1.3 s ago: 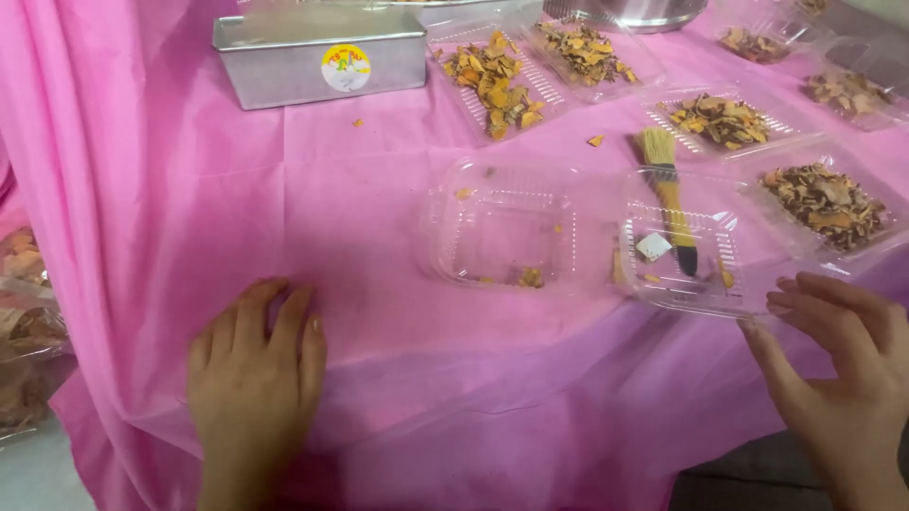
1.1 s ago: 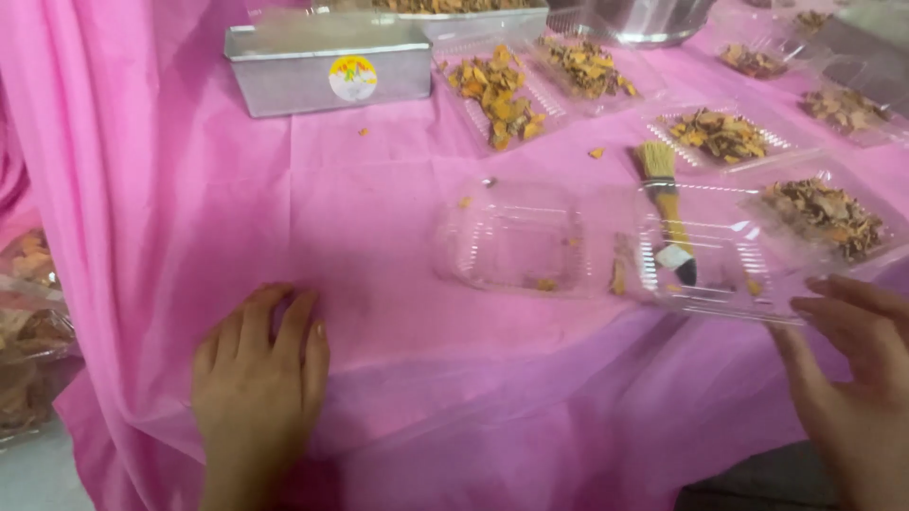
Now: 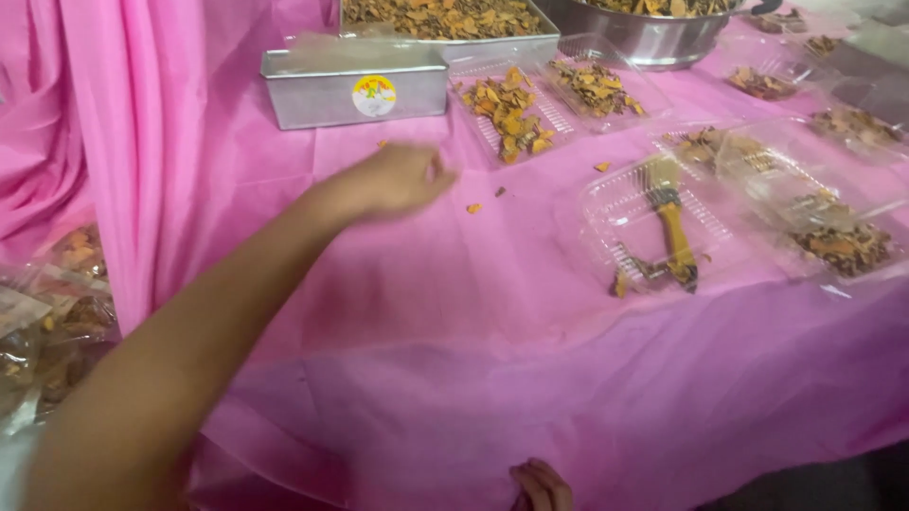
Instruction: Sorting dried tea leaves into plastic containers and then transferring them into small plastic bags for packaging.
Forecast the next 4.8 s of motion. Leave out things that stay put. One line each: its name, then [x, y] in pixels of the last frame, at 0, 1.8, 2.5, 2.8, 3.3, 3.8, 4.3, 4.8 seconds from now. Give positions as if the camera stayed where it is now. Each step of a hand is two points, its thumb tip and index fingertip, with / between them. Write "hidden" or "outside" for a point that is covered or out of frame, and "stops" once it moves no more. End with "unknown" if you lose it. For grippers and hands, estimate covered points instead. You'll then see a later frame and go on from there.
clear deep plastic clamshell container: [714, 202] [714, 202] [640, 170] [596, 188] [596, 188] [720, 190] [625, 174] [625, 174]
open clamshell tray of orange and brown slices: [551, 99] [400, 213] [375, 237] [403, 235] stops
open clamshell tray with two heaps of slices: [781, 196] [786, 183] [602, 103] [536, 96] stops
yellow-handled paintbrush: [673, 224] [673, 224] [673, 224] [673, 224] [673, 224] [673, 224] [658, 220] [690, 120]
left hand: [447, 166]/[423, 182] [317, 274]/[330, 234] [223, 292]/[232, 263] [248, 305]/[244, 257] [262, 318]/[251, 239] [264, 324]/[268, 263] [275, 334]/[265, 261] [287, 344]/[276, 311]
right hand: [526, 478]/[510, 467] [811, 218]/[841, 229] [711, 149]/[703, 118] [666, 93]/[657, 83] [712, 228]/[686, 160] [825, 218]/[835, 194] [659, 267]/[670, 236] [703, 125]/[686, 111]

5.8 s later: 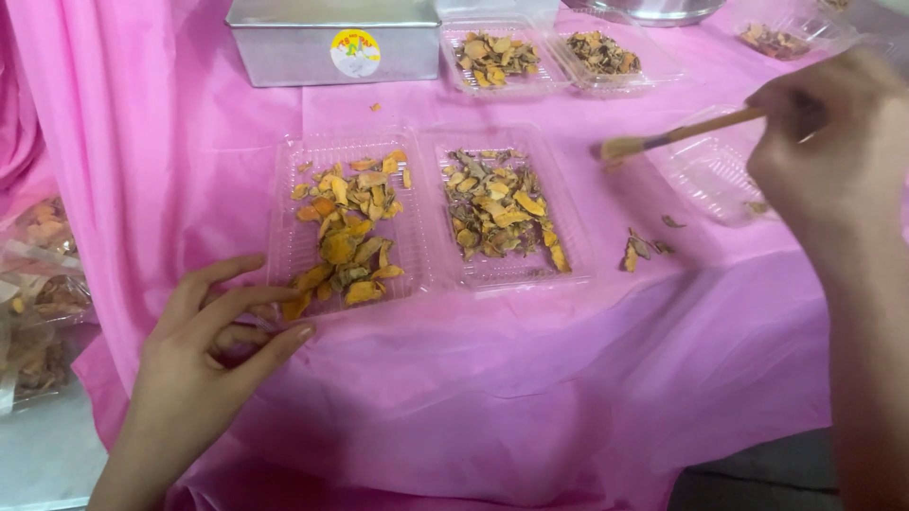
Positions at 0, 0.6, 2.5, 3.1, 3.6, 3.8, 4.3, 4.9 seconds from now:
yellow-handled paintbrush: [703, 128] [761, 186] hidden [632, 227] [787, 250] [729, 279] [783, 220] [829, 198]
left hand: [301, 339]/[289, 302] [296, 337]/[282, 280] [295, 337]/[284, 282] [413, 242]/[377, 259] [471, 235]/[494, 252] [529, 264]/[545, 250] [497, 206]/[506, 219] [474, 195]/[483, 198]
right hand: [778, 101]/[745, 98] [858, 200]/[814, 185] unknown

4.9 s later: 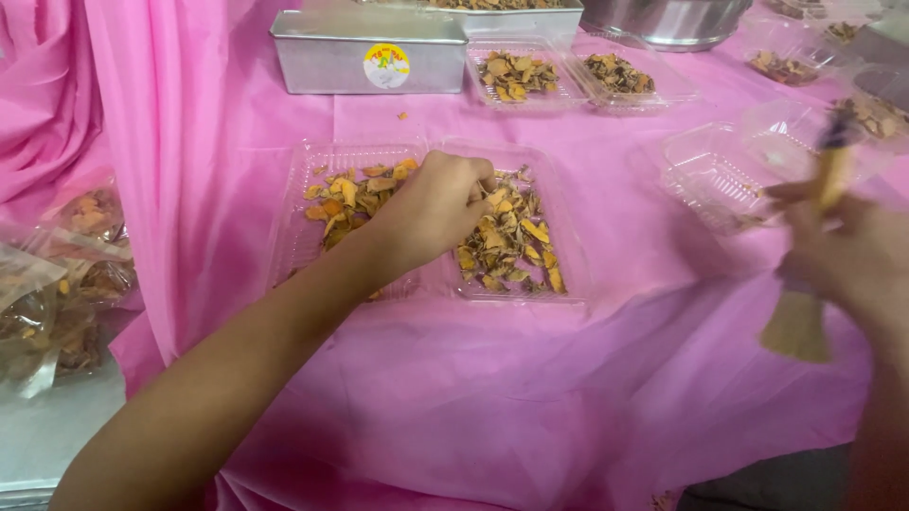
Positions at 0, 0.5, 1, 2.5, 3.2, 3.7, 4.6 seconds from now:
yellow-handled paintbrush: [821, 220] [800, 229] [779, 218] [710, 244] [825, 242] [853, 268] [734, 247]
dried brown slice: hidden [532, 187] [607, 167] [585, 173] [679, 129] hidden hidden
left hand: [480, 202]/[488, 205] [534, 196]/[532, 198] [589, 208]/[598, 189] [560, 194]/[571, 167] [660, 145]/[646, 114] [523, 251]/[523, 227] [522, 203]/[528, 202]
right hand: [793, 235]/[778, 212] [769, 184]/[727, 170] [844, 214]/[767, 187] [735, 205]/[666, 206] [860, 217]/[794, 223] outside/[846, 244] [684, 222]/[667, 202]

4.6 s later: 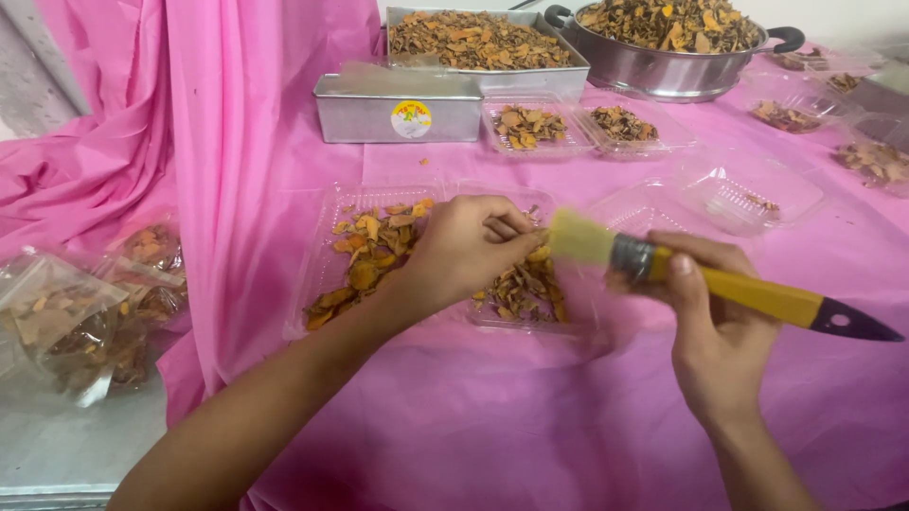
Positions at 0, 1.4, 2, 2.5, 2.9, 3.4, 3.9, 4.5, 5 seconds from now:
yellow-handled paintbrush: [717, 284] [870, 280] [717, 286] [699, 300] [714, 308] [771, 277] [788, 292] [754, 286] [706, 280]
long dried orange slice: hidden hidden hidden hidden [558, 232] [586, 229] [695, 185] [660, 248] [660, 248]
left hand: [528, 243]/[533, 242] [641, 219]/[647, 218] [458, 260]/[481, 259] [526, 241]/[552, 228] [550, 241]/[558, 227] [570, 242]/[575, 227] [676, 184]/[671, 169] [497, 276]/[505, 281] [539, 253]/[538, 257]
right hand: [671, 261]/[657, 243] [891, 270]/[851, 261] [711, 270]/[694, 279] [672, 277]/[664, 258] [694, 275]/[687, 256] [730, 268]/[702, 255] [774, 280]/[739, 268] [748, 268]/[721, 268] [681, 262]/[657, 257]

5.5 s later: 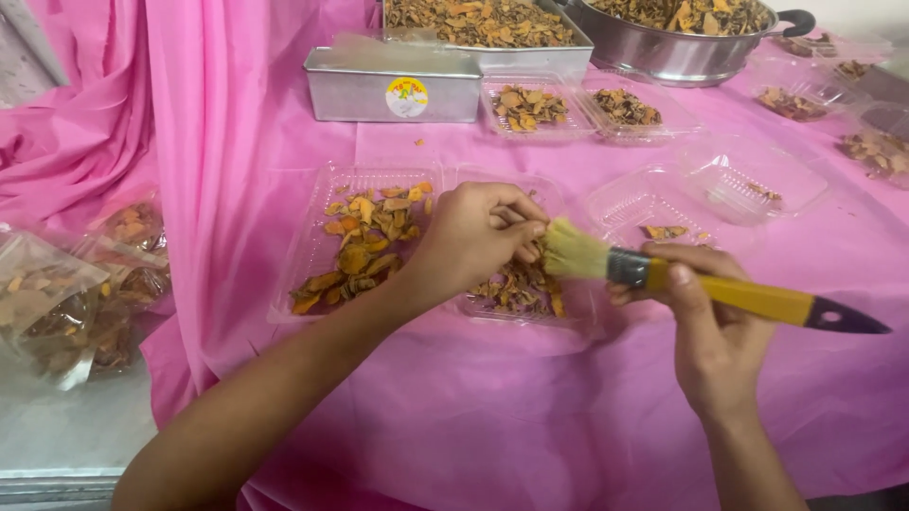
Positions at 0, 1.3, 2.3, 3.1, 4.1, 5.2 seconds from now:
yellow-handled paintbrush: [703, 284] [741, 280] [707, 265] [833, 274] [709, 262] [793, 274]
dried brown slice: [543, 246] [626, 237] hidden hidden hidden hidden
large dried orange slice: hidden hidden hidden hidden [546, 221] [638, 207]
left hand: [538, 230]/[549, 228] [492, 220]/[521, 229] [556, 216]/[559, 209] [634, 174]/[647, 157] [542, 227]/[544, 224] [623, 221]/[631, 205]
right hand: [680, 269]/[659, 253] [724, 263]/[698, 260] [679, 243]/[654, 236] [825, 257]/[794, 252] [680, 248]/[660, 238] [778, 270]/[751, 251]

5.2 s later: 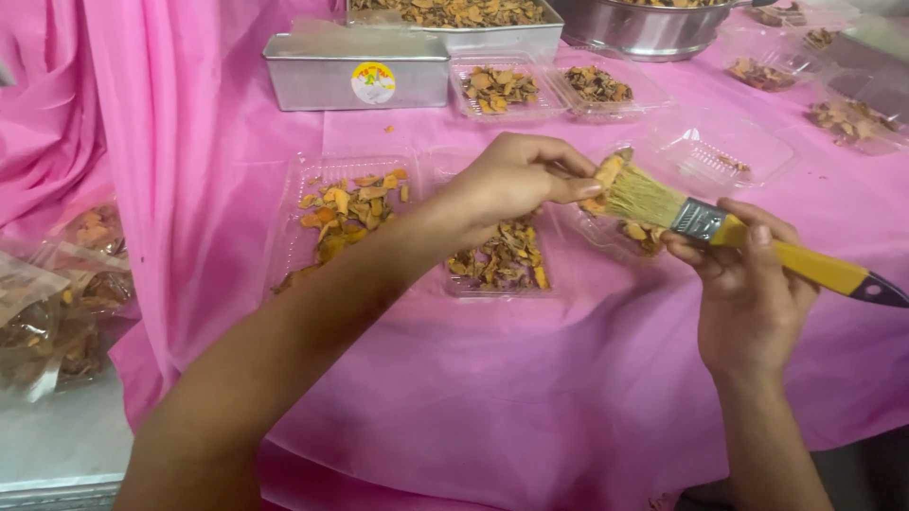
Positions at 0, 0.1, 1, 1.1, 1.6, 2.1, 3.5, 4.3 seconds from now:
yellow-handled paintbrush: [753, 238] [739, 255] [780, 258] [764, 254] [645, 243] [639, 238] [701, 226] [853, 233]
large dried orange slice: [605, 180] [618, 183] [608, 216] [608, 216] hidden hidden hidden hidden
broad dried tan slice: hidden hidden hidden hidden [502, 189] [512, 200] [525, 168] hidden
left hand: [590, 195]/[598, 179] [608, 196]/[615, 180] [460, 202]/[474, 199] [453, 200]/[471, 202] [499, 217]/[502, 191] [502, 231]/[501, 205] [540, 201]/[536, 178] [518, 192]/[531, 197]
right hand: [738, 236]/[713, 218] [748, 244]/[711, 223] [787, 249]/[759, 242] [764, 245]/[736, 231] [624, 234]/[607, 210] [624, 219]/[612, 200] [693, 218]/[662, 224] [895, 251]/[843, 210]

